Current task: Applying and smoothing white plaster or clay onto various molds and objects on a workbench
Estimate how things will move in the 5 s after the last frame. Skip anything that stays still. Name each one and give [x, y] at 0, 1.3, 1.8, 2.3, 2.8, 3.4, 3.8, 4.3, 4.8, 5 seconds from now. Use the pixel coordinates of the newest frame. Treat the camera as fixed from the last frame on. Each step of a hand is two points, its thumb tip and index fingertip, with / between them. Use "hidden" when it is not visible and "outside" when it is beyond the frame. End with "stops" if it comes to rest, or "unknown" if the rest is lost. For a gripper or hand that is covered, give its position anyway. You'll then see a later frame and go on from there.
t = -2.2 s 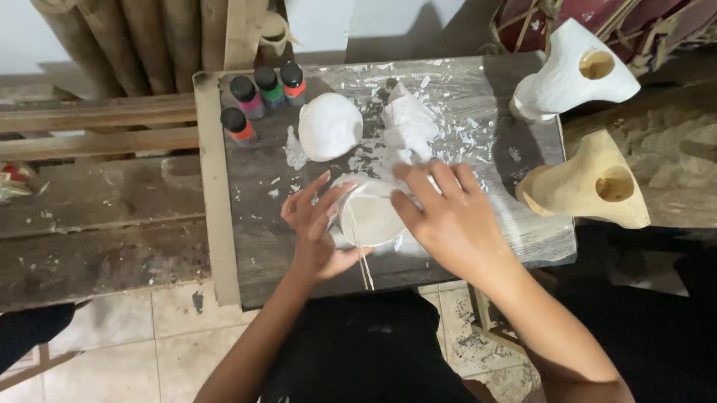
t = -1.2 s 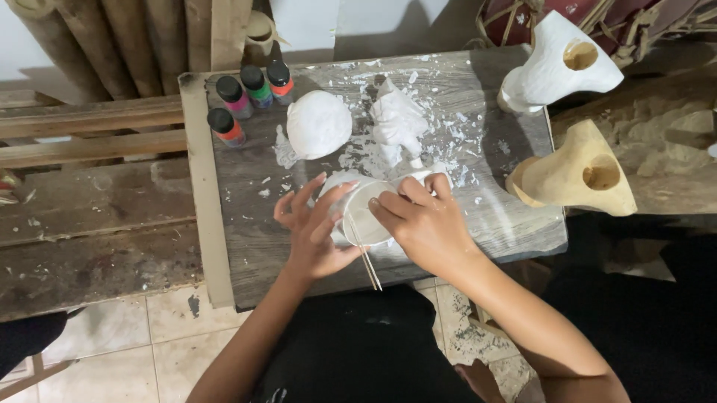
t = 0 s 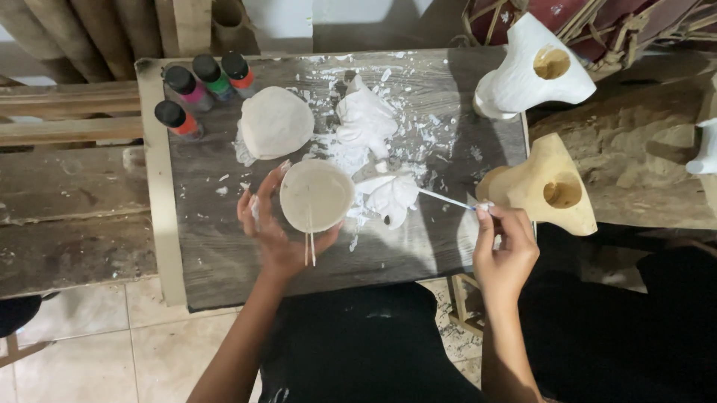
thin plaster-coated paintbrush: [450, 200] [440, 209] [450, 212] [435, 212] [440, 209] [438, 204] [449, 190] [446, 189] [428, 191] [422, 193]
left hand: [337, 217]/[265, 184] [345, 234]/[258, 218] [354, 234]/[262, 240] [356, 226]/[273, 235] [354, 227]/[277, 223] [347, 223]/[283, 202] [344, 218]/[263, 198] [345, 229]/[281, 193] [336, 233]/[251, 210] [338, 231]/[259, 204]
right hand: [484, 208]/[485, 209] [475, 216]/[471, 219] [479, 219]/[476, 221] [463, 232]/[461, 224] [468, 224]/[454, 228] [459, 210]/[449, 207] [478, 196]/[467, 196] [476, 188]/[460, 197] [453, 189]/[438, 195] [448, 191]/[436, 196]

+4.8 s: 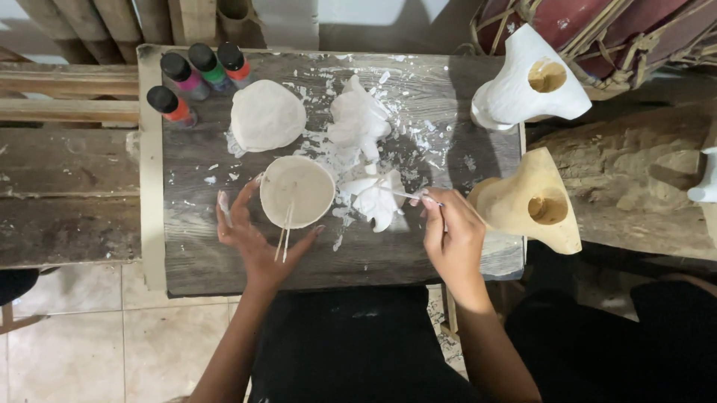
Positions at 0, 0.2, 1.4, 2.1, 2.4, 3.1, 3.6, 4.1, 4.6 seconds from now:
thin plaster-coated paintbrush: [406, 196] [400, 197] [404, 202] [424, 209] [410, 211] [395, 204] [399, 207] [383, 215] [386, 220]
left hand: [315, 231]/[227, 201] [317, 229]/[235, 195] [318, 238]/[235, 196] [331, 234]/[259, 190] [323, 224]/[258, 186] [326, 219]/[261, 185] [325, 217]/[267, 182] [326, 223]/[271, 182] [326, 225]/[273, 182]
right hand: [430, 196]/[416, 201] [426, 198]/[414, 202] [429, 200]/[420, 206] [448, 205]/[434, 209] [435, 208]/[424, 214] [418, 202]/[406, 206] [425, 201]/[412, 207] [406, 208]/[395, 213] [411, 214]/[401, 222]

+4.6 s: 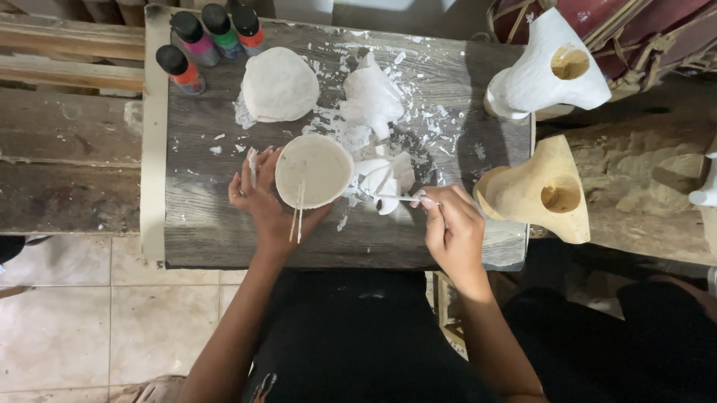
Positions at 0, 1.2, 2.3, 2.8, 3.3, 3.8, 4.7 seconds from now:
white paper cup: [314, 171] [362, 175] [333, 178] [325, 178] [320, 182] [313, 176] [314, 177]
thin plaster-coated paintbrush: [401, 198] hidden [451, 194] [454, 192] [446, 204] [442, 195] [446, 184]
left hand: [335, 203]/[284, 155] [369, 183]/[334, 180] [353, 202]/[290, 158] [342, 202]/[272, 168] [339, 208]/[262, 167] [339, 208]/[263, 177] [344, 224]/[281, 189]
right hand: [428, 193]/[416, 201] [396, 192]/[386, 187] [490, 192]/[469, 198] [492, 196]/[471, 198] [476, 204]/[458, 209] [472, 201]/[454, 206] [475, 185]/[458, 186]

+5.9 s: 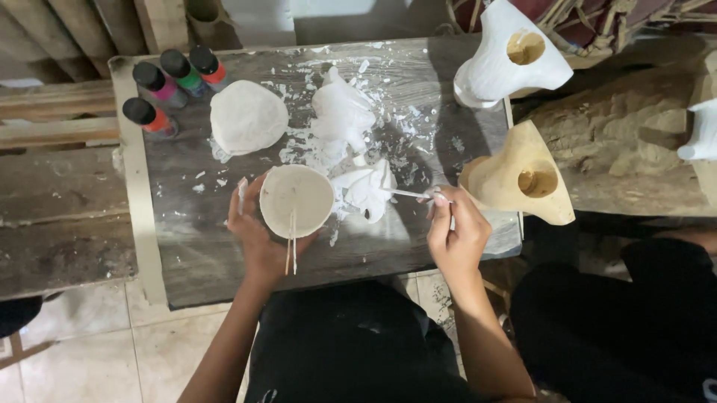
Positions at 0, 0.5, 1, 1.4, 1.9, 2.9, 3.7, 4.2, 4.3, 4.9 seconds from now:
white paper cup: [297, 200] [295, 201] [297, 201] [299, 200] [313, 212] [325, 199] [326, 196] [300, 194] [295, 192] [291, 196]
thin plaster-coated paintbrush: [412, 194] [418, 196] [415, 201] [382, 218] [425, 218] hidden [437, 190] [424, 212] [417, 212] [403, 222]
left hand: [323, 227]/[264, 186] [323, 233]/[254, 185] [332, 225]/[268, 185] [331, 232]/[271, 192] [330, 226]/[284, 188] [330, 190]/[276, 206] [331, 214]/[265, 186] [330, 216]/[264, 184] [327, 217]/[264, 188] [330, 224]/[254, 191]
right hand: [442, 194]/[427, 201] [454, 198]/[438, 202] [442, 198]/[428, 208] [413, 223]/[400, 225] [474, 230]/[453, 225] [355, 219]/[344, 216] [503, 185]/[477, 190] [462, 210]/[445, 216] [451, 210]/[436, 216] [429, 220]/[418, 224]

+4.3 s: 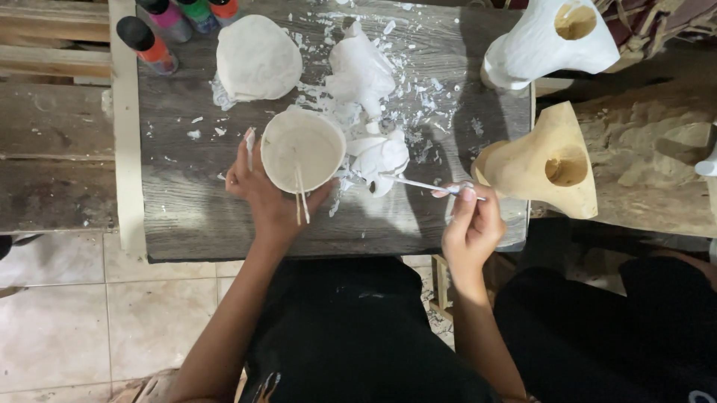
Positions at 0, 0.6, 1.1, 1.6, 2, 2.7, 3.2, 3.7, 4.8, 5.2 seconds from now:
thin plaster-coated paintbrush: [432, 188] [418, 195] [415, 202] [423, 185] [417, 181] [419, 179] [415, 170] [420, 178] [413, 203] [419, 199]
left hand: [332, 183]/[269, 140] [334, 192]/[258, 142] [316, 189]/[230, 154] [318, 190]/[232, 150] [317, 189]/[231, 148] [318, 193]/[227, 140] [326, 206]/[234, 145] [324, 217]/[233, 162] stops
right hand: [470, 190]/[452, 196] [448, 196]/[433, 200] [443, 204]/[430, 206] [458, 188]/[445, 194] [444, 185]/[429, 186] [444, 183]/[426, 185] [444, 179]/[433, 183] [451, 183]/[438, 188] [443, 204]/[430, 213] [450, 197]/[435, 206]

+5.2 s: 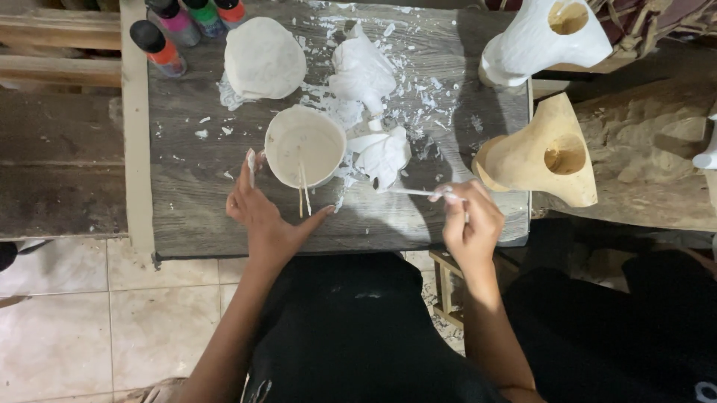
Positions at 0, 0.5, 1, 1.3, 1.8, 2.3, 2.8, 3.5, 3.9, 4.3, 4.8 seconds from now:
white paper cup: [305, 147] [305, 147] [305, 147] [305, 147] [289, 171] [307, 148] stops
thin plaster-coated paintbrush: [423, 193] [419, 180] [401, 177] [407, 173] [388, 161] [335, 170] stops
left hand: [335, 212]/[245, 155] [335, 207]/[242, 152] [336, 203]/[246, 146] [337, 203]/[250, 147] [329, 202]/[246, 148] [321, 190]/[247, 145] [299, 199]/[216, 174] [285, 207]/[202, 184] [279, 207]/[196, 184] [274, 203]/[194, 181] [270, 202]/[188, 181]
right hand: [454, 188]/[440, 197] [445, 177]/[432, 186] [425, 173]/[414, 180] [436, 173]/[424, 180] [422, 173]/[401, 169] [374, 163]/[387, 125] [386, 209]/[416, 190] [381, 192]/[404, 187] [393, 188]/[410, 185] [407, 180]/[419, 180] [423, 169]/[420, 180]

